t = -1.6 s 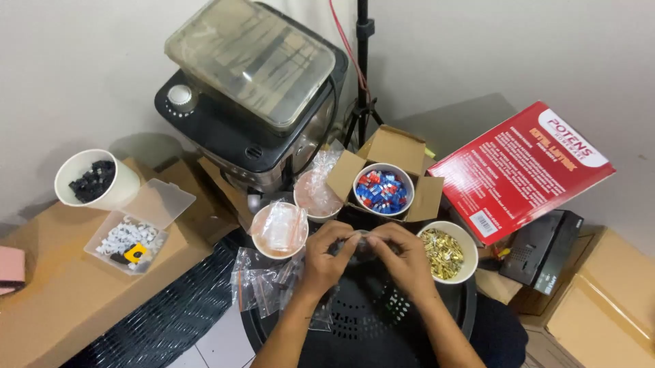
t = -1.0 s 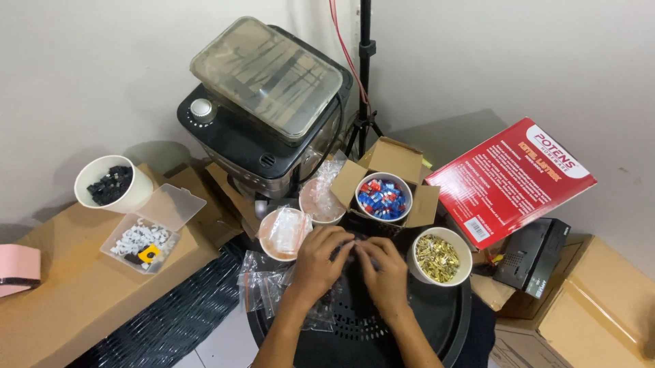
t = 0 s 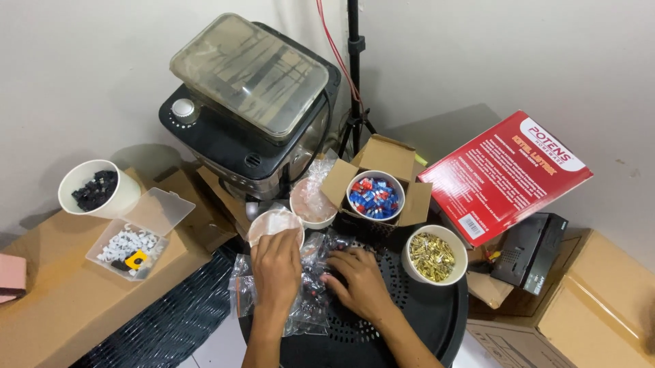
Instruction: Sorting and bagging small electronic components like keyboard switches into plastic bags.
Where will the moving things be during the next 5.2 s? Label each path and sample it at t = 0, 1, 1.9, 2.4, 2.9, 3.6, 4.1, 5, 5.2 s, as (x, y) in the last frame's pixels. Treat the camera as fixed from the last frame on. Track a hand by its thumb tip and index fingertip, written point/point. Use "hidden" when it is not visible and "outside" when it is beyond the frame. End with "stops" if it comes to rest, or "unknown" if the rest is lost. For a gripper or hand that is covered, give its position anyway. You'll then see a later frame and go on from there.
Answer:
small clear zip bag: hidden (350, 250) (355, 261) (358, 260) (356, 263) (358, 254) (354, 254) (368, 258) (367, 254)
left hand: (295, 241)/(298, 228) (342, 244)/(342, 230) (352, 253)/(355, 249) (354, 255)/(354, 251) (355, 257)/(354, 255) (345, 255)/(345, 263) (351, 257)/(351, 256) (363, 264)/(368, 241) (368, 272)/(362, 238)
right hand: (322, 278)/(325, 261) (366, 252)/(364, 241) (362, 256)/(358, 252) (358, 259)/(358, 248) (360, 259)/(356, 253) (374, 255)/(373, 253) (358, 262)/(355, 249) (373, 256)/(379, 252) (374, 255)/(370, 258)

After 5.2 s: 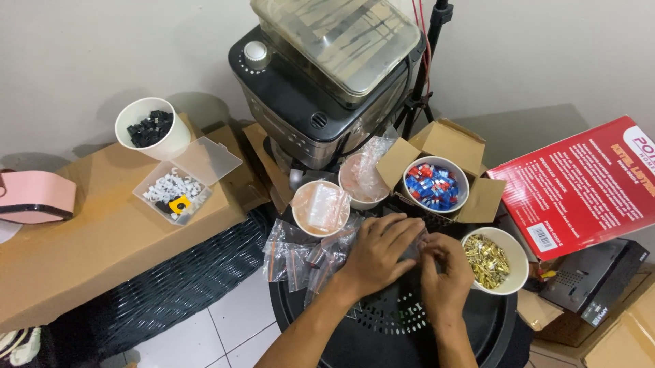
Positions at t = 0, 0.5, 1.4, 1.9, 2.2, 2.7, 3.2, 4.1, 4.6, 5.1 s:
small clear zip bag: (421, 243) (415, 248) (414, 251) (406, 240) (402, 238) (395, 231) (392, 228) (399, 235) stops
left hand: (417, 263)/(420, 224) (414, 264)/(420, 230) (412, 258)/(422, 235) (404, 247)/(407, 216) (410, 246)/(406, 212) (417, 252)/(395, 203) (410, 243)/(394, 203) (418, 251)/(398, 205) stops
right hand: (428, 246)/(424, 248) (420, 247)/(418, 237) (407, 254)/(413, 239) (430, 248)/(429, 233) (409, 255)/(414, 233) (404, 250)/(405, 236) (396, 249)/(402, 227) (401, 253)/(401, 235) (403, 256)/(400, 243) (399, 253)/(401, 235)

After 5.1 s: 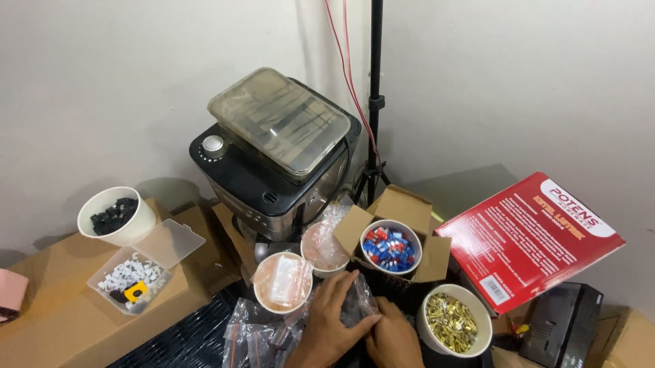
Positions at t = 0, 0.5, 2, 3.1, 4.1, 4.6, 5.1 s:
small clear zip bag: (358, 302) (362, 301) (363, 301) (364, 305) (365, 314) (366, 317) (371, 318)
left hand: (377, 315)/(357, 272) (377, 316)/(361, 271) (379, 317)/(360, 272) (379, 321)/(365, 277) (373, 317)/(370, 284) (365, 321)/(376, 292) (365, 326)/(378, 296)
right hand: (368, 324)/(369, 303) (369, 330)/(371, 307) (373, 324)/(366, 310) (382, 308)/(382, 294) (367, 321)/(366, 305) stops

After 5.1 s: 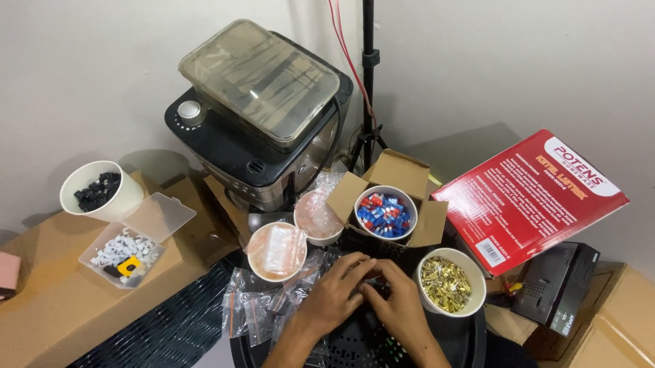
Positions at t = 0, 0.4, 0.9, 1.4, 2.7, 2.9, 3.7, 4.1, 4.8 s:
left hand: (359, 290)/(372, 261) (359, 289)/(373, 260) (367, 291)/(375, 261) (371, 284)/(370, 263) (357, 277)/(364, 273) (365, 282)/(369, 274) (357, 272)/(361, 267) (355, 270)/(361, 266) (356, 278)/(368, 269)
right hand: (364, 284)/(361, 267) (366, 282)/(361, 264) (370, 280)/(364, 265) (380, 274)/(375, 270) (384, 275)/(377, 273) (385, 276)/(378, 272) (369, 277)/(368, 271) stops

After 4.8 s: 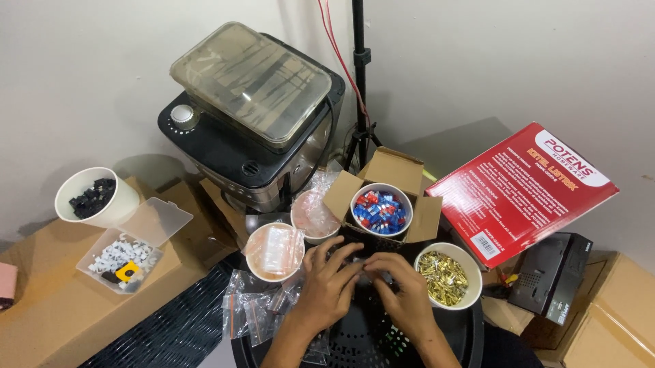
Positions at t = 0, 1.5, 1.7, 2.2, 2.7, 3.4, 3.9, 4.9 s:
small clear zip bag: (360, 274) (353, 261) (354, 263) (353, 275) (355, 280) (357, 284) (355, 282) (355, 275)
left hand: (354, 275)/(365, 265) (351, 263)/(352, 251) (344, 261)/(349, 254) (342, 266)/(345, 267) (351, 273)/(358, 269) (354, 272)/(358, 271) (356, 273)/(355, 269) (346, 265)/(346, 260)
right hand: (371, 273)/(366, 269) (354, 318)/(359, 313) (353, 320)/(357, 318) (357, 305)/(349, 291) (364, 280)/(363, 271) (366, 278)/(359, 269) (363, 282)/(362, 273) (365, 301)/(362, 286)

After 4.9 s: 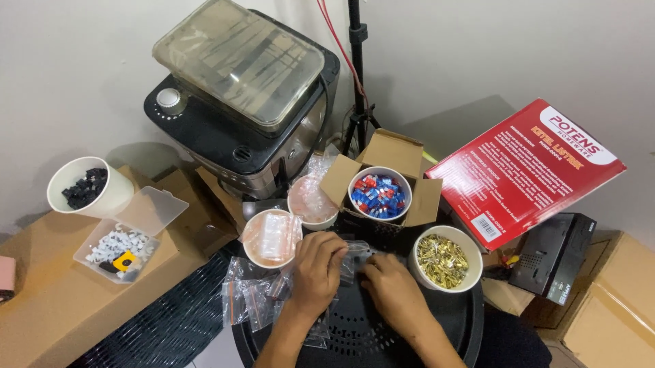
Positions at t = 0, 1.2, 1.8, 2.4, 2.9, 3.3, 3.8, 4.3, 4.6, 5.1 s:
left hand: (344, 250)/(344, 245) (358, 260)/(361, 255) (357, 259)/(357, 254) (359, 259)/(358, 255) (353, 256)/(354, 246) (347, 253)/(348, 248) (353, 253)/(351, 245) (347, 251)/(350, 248) (347, 249)/(348, 248) (358, 259)/(359, 255)
right hand: (365, 285)/(361, 271) (368, 261)/(370, 249) (365, 263)/(365, 249) (364, 267)/(359, 261) (368, 261)/(368, 243) (374, 272)/(372, 259) (371, 288)/(369, 270) (369, 281)/(365, 272) (366, 269)/(366, 261) (371, 262)/(371, 252)

